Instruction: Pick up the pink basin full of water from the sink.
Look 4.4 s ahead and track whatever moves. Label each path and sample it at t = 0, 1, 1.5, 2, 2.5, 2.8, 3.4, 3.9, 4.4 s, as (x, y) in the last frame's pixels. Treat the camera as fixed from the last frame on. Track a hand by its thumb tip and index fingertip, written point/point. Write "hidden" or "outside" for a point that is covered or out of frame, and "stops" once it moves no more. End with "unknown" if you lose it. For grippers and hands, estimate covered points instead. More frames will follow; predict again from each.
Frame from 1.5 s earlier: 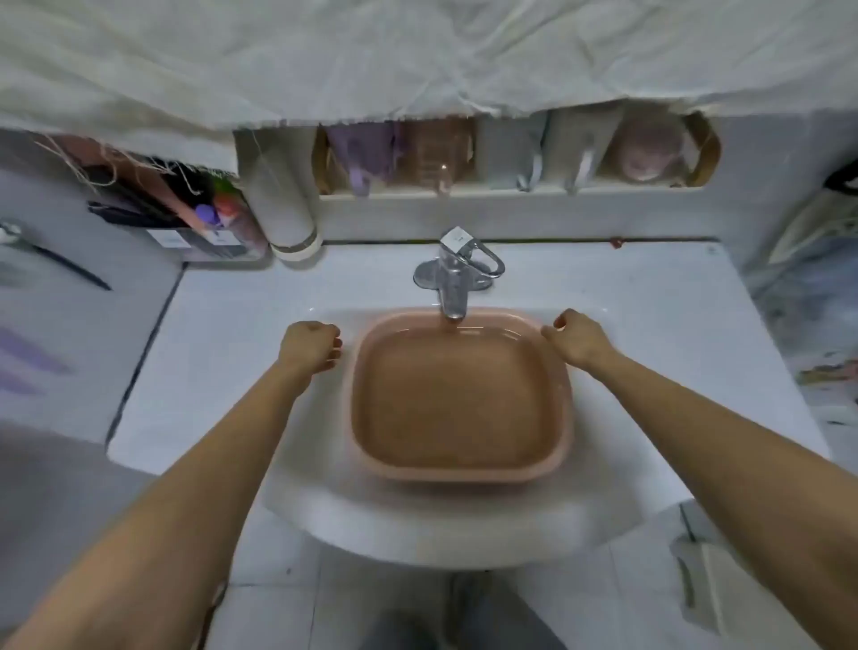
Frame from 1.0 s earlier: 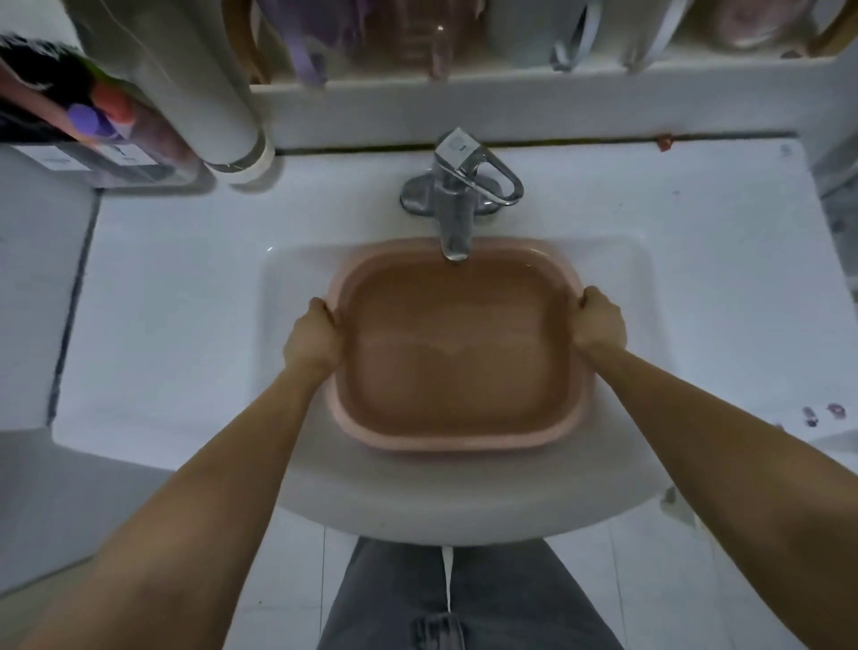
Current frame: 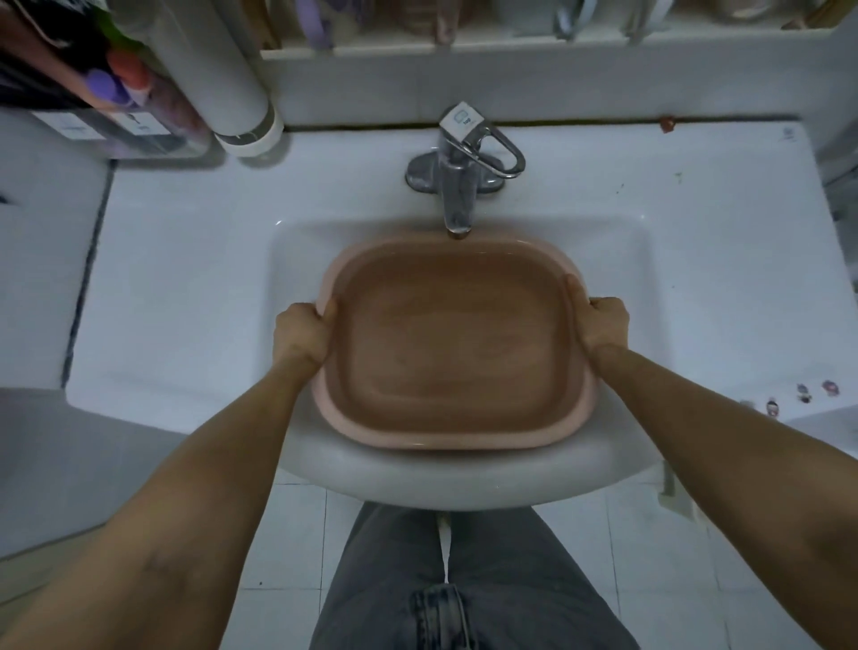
pink plastic basin: (454, 342) (437, 388) (457, 469) outside outside outside outside outside outside
left hand: (334, 298)/(325, 336) (301, 301)/(287, 337) (344, 297)/(310, 344) (685, 471)/(622, 502) outside outside outside outside outside
right hand: (570, 275)/(587, 324) (597, 312)/(605, 377) (659, 476)/(639, 510) outside outside outside outside outside outside

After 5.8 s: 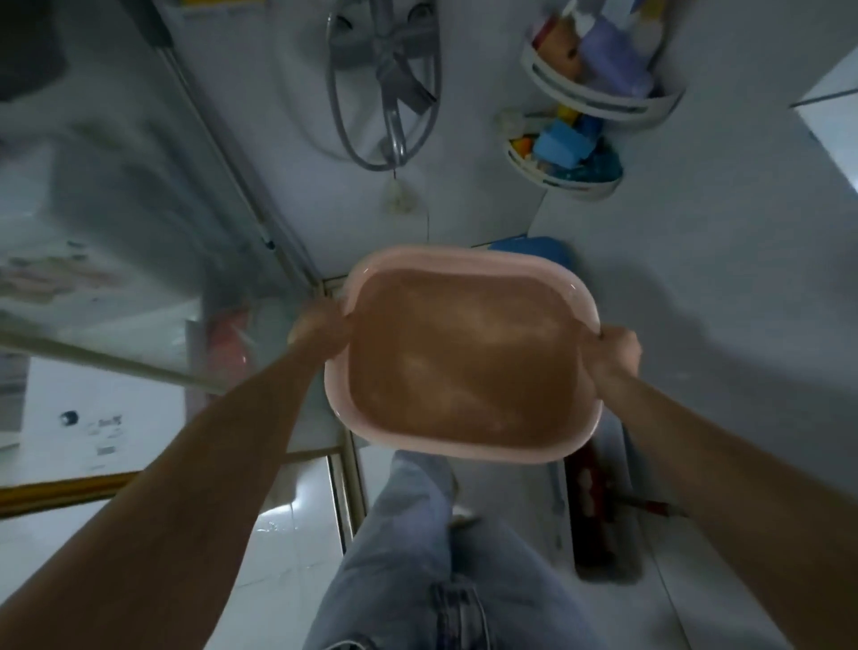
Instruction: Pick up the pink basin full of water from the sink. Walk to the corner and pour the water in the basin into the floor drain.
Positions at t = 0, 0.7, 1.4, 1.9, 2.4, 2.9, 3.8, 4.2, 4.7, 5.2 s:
pink plastic basin: (464, 354) (424, 291) (405, 321) (412, 327) stops
left hand: (361, 309)/(338, 324) (347, 294)/(340, 314) (354, 332)/(346, 348) (365, 341)/(362, 352) (367, 342)/(365, 353) (364, 342)/(359, 355) stops
right hand: (575, 322)/(579, 344) (483, 247)/(493, 256) (443, 281)/(447, 289) (441, 287)/(451, 295) (444, 289)/(455, 296) stops

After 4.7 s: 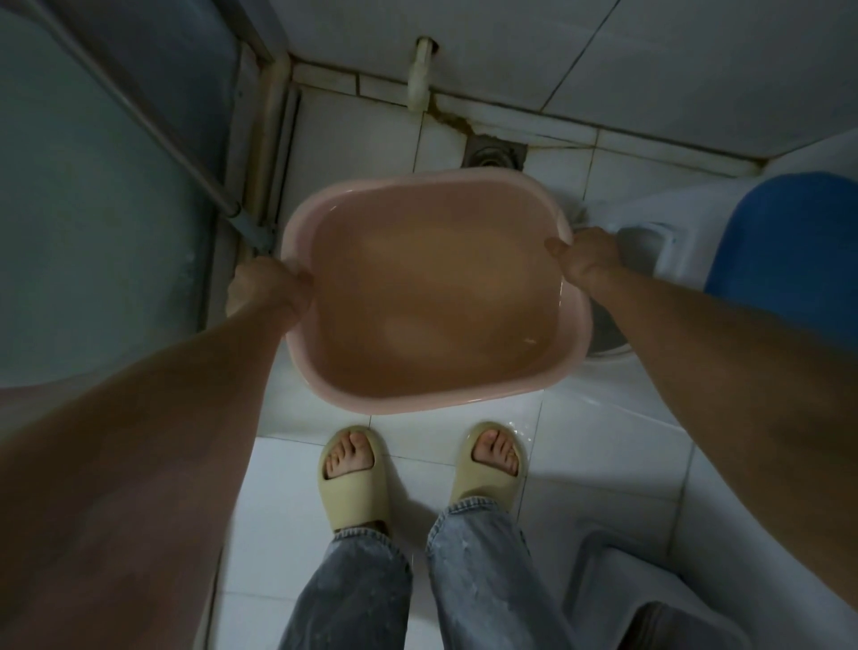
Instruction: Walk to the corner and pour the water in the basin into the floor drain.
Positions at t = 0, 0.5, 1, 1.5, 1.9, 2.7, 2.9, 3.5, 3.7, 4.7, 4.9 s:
left hand: (306, 271)/(286, 286) (303, 263)/(283, 280) (299, 263)/(285, 276) (301, 264)/(284, 282) (301, 259)/(281, 279) (301, 262)/(282, 282) (301, 256)/(284, 277) (304, 255)/(281, 267) (310, 255)/(281, 263) (301, 248)/(281, 256) (298, 245)/(277, 252)
right hand: (548, 235)/(568, 245) (545, 235)/(566, 247) (545, 230)/(567, 243) (544, 232)/(565, 243) (545, 232)/(565, 241) (545, 234)/(569, 244) (548, 231)/(573, 239) (553, 231)/(583, 234) (555, 233)/(584, 232) (551, 235)/(578, 244) (550, 236)/(575, 245)

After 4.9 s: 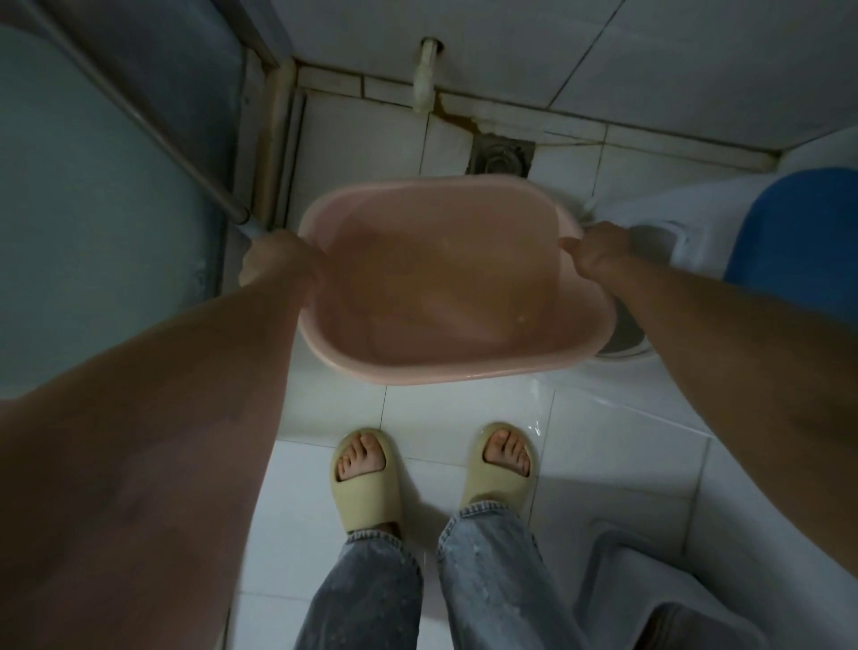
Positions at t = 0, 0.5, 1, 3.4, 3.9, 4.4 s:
pink plastic basin: (453, 279) (457, 275) (458, 272) (454, 245) (463, 212) (474, 205)
right hand: (559, 235)/(584, 244) (564, 231)/(592, 233) (567, 223)/(592, 230) (555, 169)/(550, 185) (410, 231)/(462, 253) (470, 146)/(487, 176)

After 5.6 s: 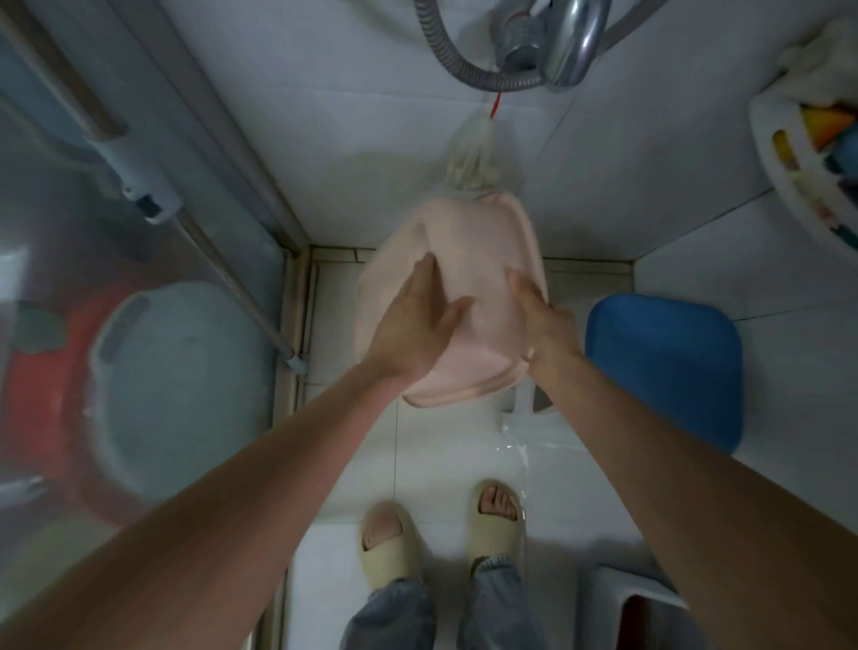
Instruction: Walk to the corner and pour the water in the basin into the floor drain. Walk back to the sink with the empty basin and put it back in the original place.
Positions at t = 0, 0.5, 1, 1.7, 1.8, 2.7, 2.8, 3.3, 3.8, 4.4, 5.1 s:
pink plastic basin: (453, 295) (470, 297) (436, 318) (430, 322) (467, 346) outside outside hidden hidden hidden hidden
left hand: (468, 298)/(436, 261) (505, 290)/(474, 268) (423, 274)/(406, 309) (409, 314)/(427, 312) (453, 329)/(461, 322) (331, 589)/(324, 594) outside unknown
right hand: (506, 271)/(513, 301) (537, 275)/(532, 307) (440, 323)/(457, 326) (445, 327)/(452, 335) (502, 318)/(509, 337) outside/(313, 575) outside unknown

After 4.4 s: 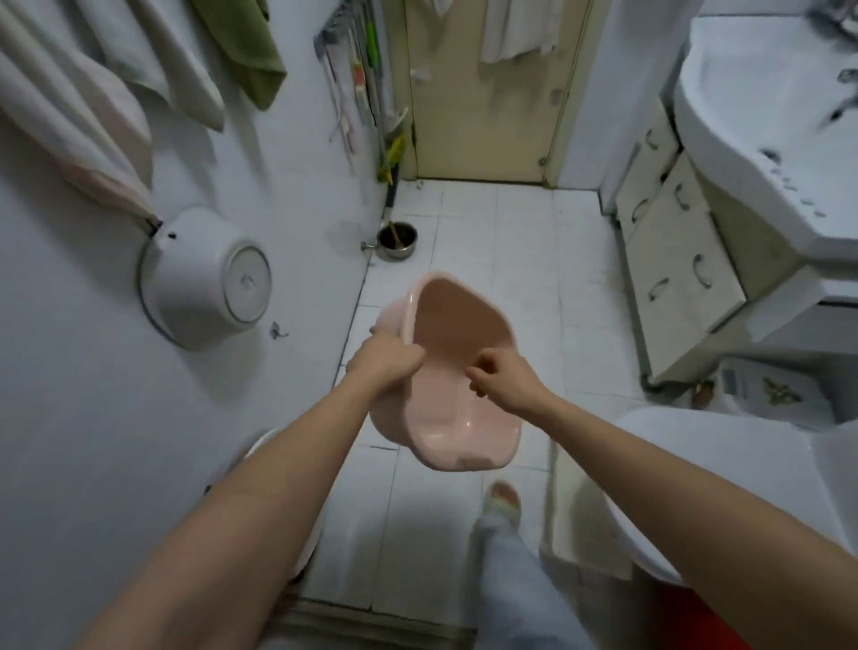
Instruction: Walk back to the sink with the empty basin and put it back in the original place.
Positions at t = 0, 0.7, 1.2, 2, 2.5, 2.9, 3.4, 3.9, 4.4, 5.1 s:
pink plastic basin: (446, 374) (551, 94) (669, 41) (765, 68) (793, 84) (788, 98) (782, 103) stops
left hand: (414, 357)/(383, 336) (517, 37)/(528, 17) outside (755, 18)/(745, 30) (784, 41)/(785, 49) (774, 62)/(789, 62) (762, 71)/(784, 66) (748, 85)/(776, 75) (746, 78)/(774, 69) (743, 80)/(773, 71)
right hand: (471, 370)/(476, 382) (609, 89)/(635, 73) (760, 76)/(783, 69) (829, 99)/(823, 94) (832, 113)/(830, 128) (823, 131)/(827, 143) (816, 135)/(822, 147) (798, 142)/(831, 152) (785, 145)/(813, 157) (783, 147)/(826, 151)

